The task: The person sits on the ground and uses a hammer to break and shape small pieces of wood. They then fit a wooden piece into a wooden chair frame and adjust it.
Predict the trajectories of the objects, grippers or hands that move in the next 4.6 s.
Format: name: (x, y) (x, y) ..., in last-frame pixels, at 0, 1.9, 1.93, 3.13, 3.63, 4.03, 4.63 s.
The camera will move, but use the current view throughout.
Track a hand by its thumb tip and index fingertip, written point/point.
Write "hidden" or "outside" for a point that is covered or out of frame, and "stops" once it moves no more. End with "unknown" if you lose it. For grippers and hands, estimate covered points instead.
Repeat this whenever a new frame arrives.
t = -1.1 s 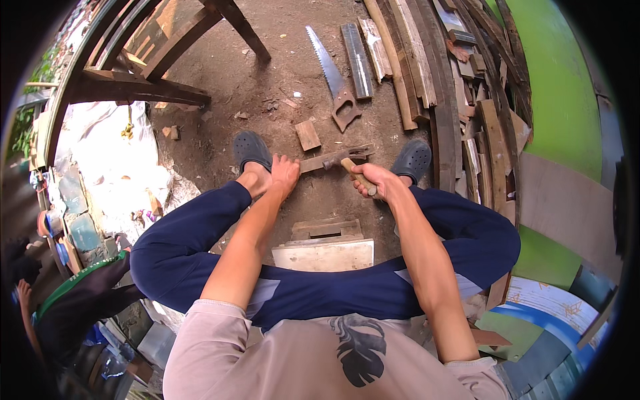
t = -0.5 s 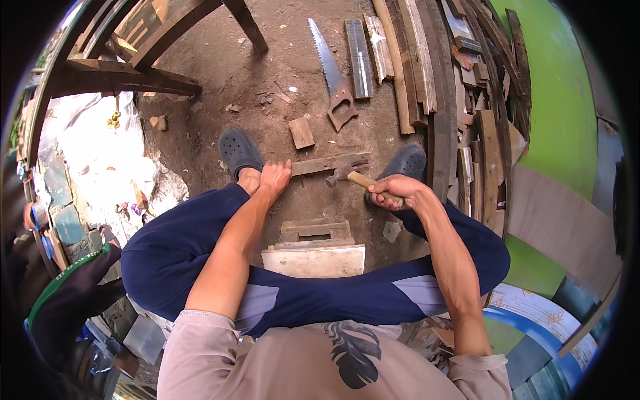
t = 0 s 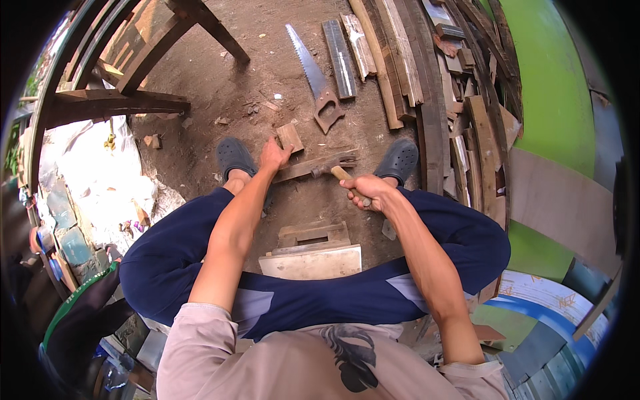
claw hammer with wooden handle: (340, 174) (347, 163) (345, 162) hidden (317, 164) (357, 200) (334, 191)
small wooden block: (290, 138) (332, 162) (332, 162) (327, 145) (321, 140) stops
left hand: (290, 147)/(273, 134) (325, 184)/(306, 146) (325, 182)/(307, 145) (328, 160)/(325, 136) (295, 171)/(290, 152) (269, 167)/(267, 160) (255, 162)/(255, 152)
right hand: (342, 182)/(346, 187) (356, 167)/(359, 173) (356, 167)/(359, 171) (321, 167)/(327, 174) (316, 186)/(325, 170) (375, 213)/(375, 207) (353, 204)/(347, 193)

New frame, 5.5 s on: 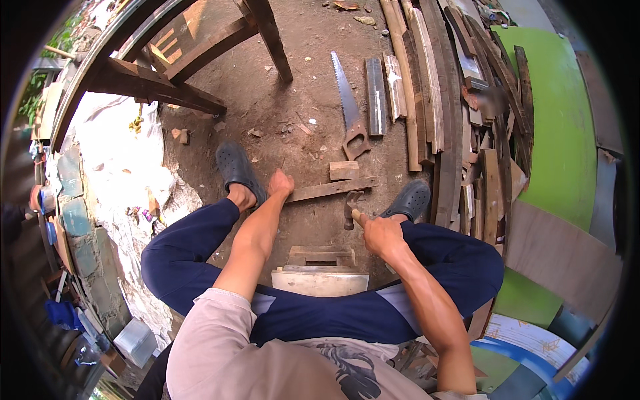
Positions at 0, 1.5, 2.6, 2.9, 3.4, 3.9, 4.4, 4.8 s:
claw hammer with wooden handle: (357, 215) (360, 188) (387, 198) (362, 214) (363, 203) (340, 213) (315, 223) (315, 223)
weathered dark wooden plank: (326, 189) (326, 189) (318, 214) (313, 209) (326, 224) (308, 245) (287, 207) (310, 164)
bent nail: (283, 165) (344, 74) hidden hidden hidden hidden hidden hidden
left hand: (290, 177)/(281, 175) (348, 79)/(339, 75) (314, 229)/(300, 209) (306, 229)/(290, 196) (280, 200)/(293, 196) (284, 204)/(290, 204) (265, 187)/(277, 181) (252, 208)/(186, 207)
right hand: (368, 232)/(366, 217) (364, 206)/(364, 189) (386, 209)/(387, 204) (369, 218)/(369, 214) (380, 199)/(378, 192) (384, 195)/(385, 184) (364, 233)/(378, 186) (367, 247)/(367, 212)

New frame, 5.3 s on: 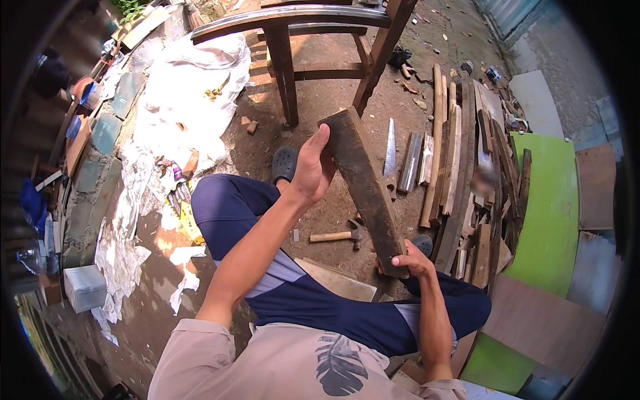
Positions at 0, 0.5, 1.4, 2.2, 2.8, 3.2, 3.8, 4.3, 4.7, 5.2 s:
claw hammer with wooden handle: (339, 236) (339, 236) (339, 236) (341, 235) (342, 234) (339, 239) (346, 241) (379, 245) (416, 221) (396, 228)
weathered dark wooden plank: (367, 190) (341, 189) (345, 187) (366, 229) (338, 185) (336, 179) (337, 176) (336, 160) (345, 171) (341, 180)
left hand: (325, 126)/(345, 126) (247, 127)/(294, 135) (240, 123)/(284, 111) (353, 231)/(352, 213) (359, 168)/(344, 168) (343, 151)/(333, 153) (329, 134)/(339, 148) (332, 116)/(334, 124) (352, 127)/(357, 140) (353, 136)/(348, 145)
right hand: (392, 262)/(379, 247) (392, 245)/(405, 215) (395, 235)/(434, 214) (392, 250)/(401, 229) (351, 240)/(357, 234) (330, 238)/(326, 245) (338, 238)/(333, 247) (369, 233)/(366, 235) (416, 231)/(412, 217) (387, 217)/(392, 218)

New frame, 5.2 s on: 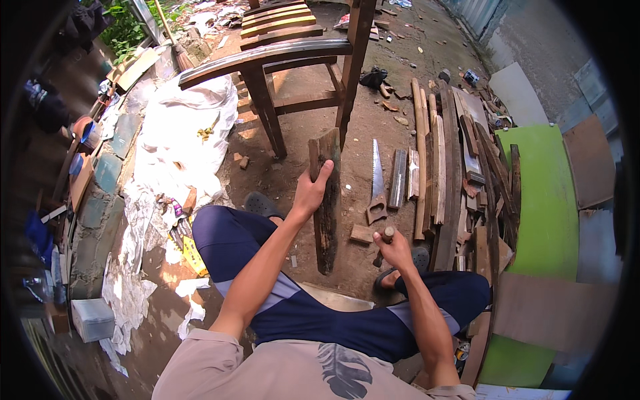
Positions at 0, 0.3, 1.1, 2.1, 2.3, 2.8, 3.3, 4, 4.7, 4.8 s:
claw hammer with wooden handle: (386, 243) (355, 261) (347, 264) stops
weathered dark wooden plank: (326, 203) (311, 195) (289, 179) (238, 129) (200, 146) (228, 101) (294, 87) (291, 74) (296, 80) (302, 79)
left hand: (329, 161)/(329, 170) (304, 156)/(309, 168) (314, 164)/(304, 140) (168, 149)/(174, 150) (142, 166)/(145, 170) (170, 129)/(175, 134) (226, 81)/(227, 85) (226, 79)/(230, 86) (227, 84)/(239, 83) (229, 82)/(243, 82)
right hand: (377, 234)/(383, 235) (351, 255)/(356, 255) (320, 150)/(335, 129) (314, 96)/(317, 108) (317, 115)/(321, 124) (380, 104)/(380, 110) (372, 70)/(363, 79) (377, 66)/(371, 73) (357, 63)/(353, 65) (363, 62)/(358, 65)

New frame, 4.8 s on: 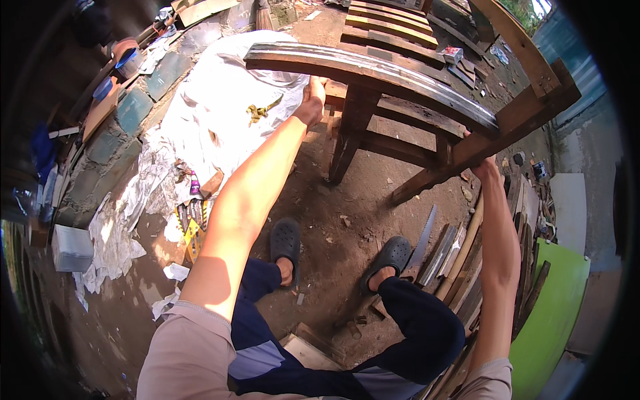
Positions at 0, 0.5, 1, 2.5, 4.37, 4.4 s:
weathered dark wooden plank: (400, 112) (402, 115) (406, 119) (402, 117) (410, 130) (411, 129)
left hand: (311, 71)/(326, 77) (311, 78)/(331, 82) (318, 69)/(329, 72) (334, 90)/(332, 84) (448, 145)/(445, 113) (446, 146)/(445, 112)

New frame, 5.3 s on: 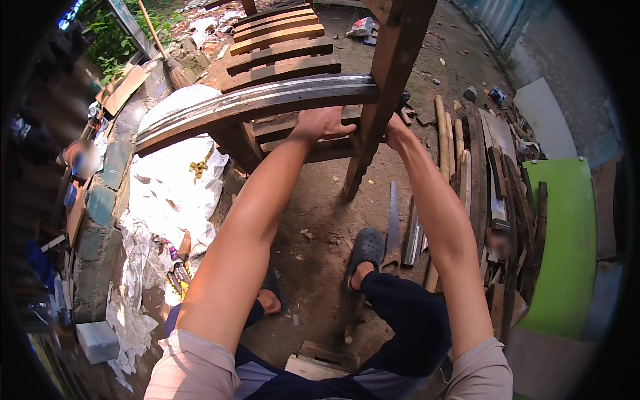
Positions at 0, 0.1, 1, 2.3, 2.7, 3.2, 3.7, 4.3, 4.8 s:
weathered dark wooden plank: (315, 124) (316, 123) (319, 124) (413, 90) (412, 97) (399, 105) (311, 105) (300, 142) (305, 148)
left hand: (354, 126)/(345, 95) (353, 127)/(344, 94) (356, 128)/(347, 94) (344, 192)/(353, 170) (333, 250)/(335, 227) (261, 202)/(256, 196) (215, 135)/(224, 131) (226, 150)/(234, 152) (225, 161)/(239, 166)
right hand: (367, 107)/(364, 115) (366, 104)/(363, 114) (364, 103)/(361, 114) (477, 80)/(484, 100) (479, 93)/(481, 105) (472, 113)/(468, 119) (402, 99)/(396, 105) (374, 118)/(371, 129) (379, 119)/(376, 132)

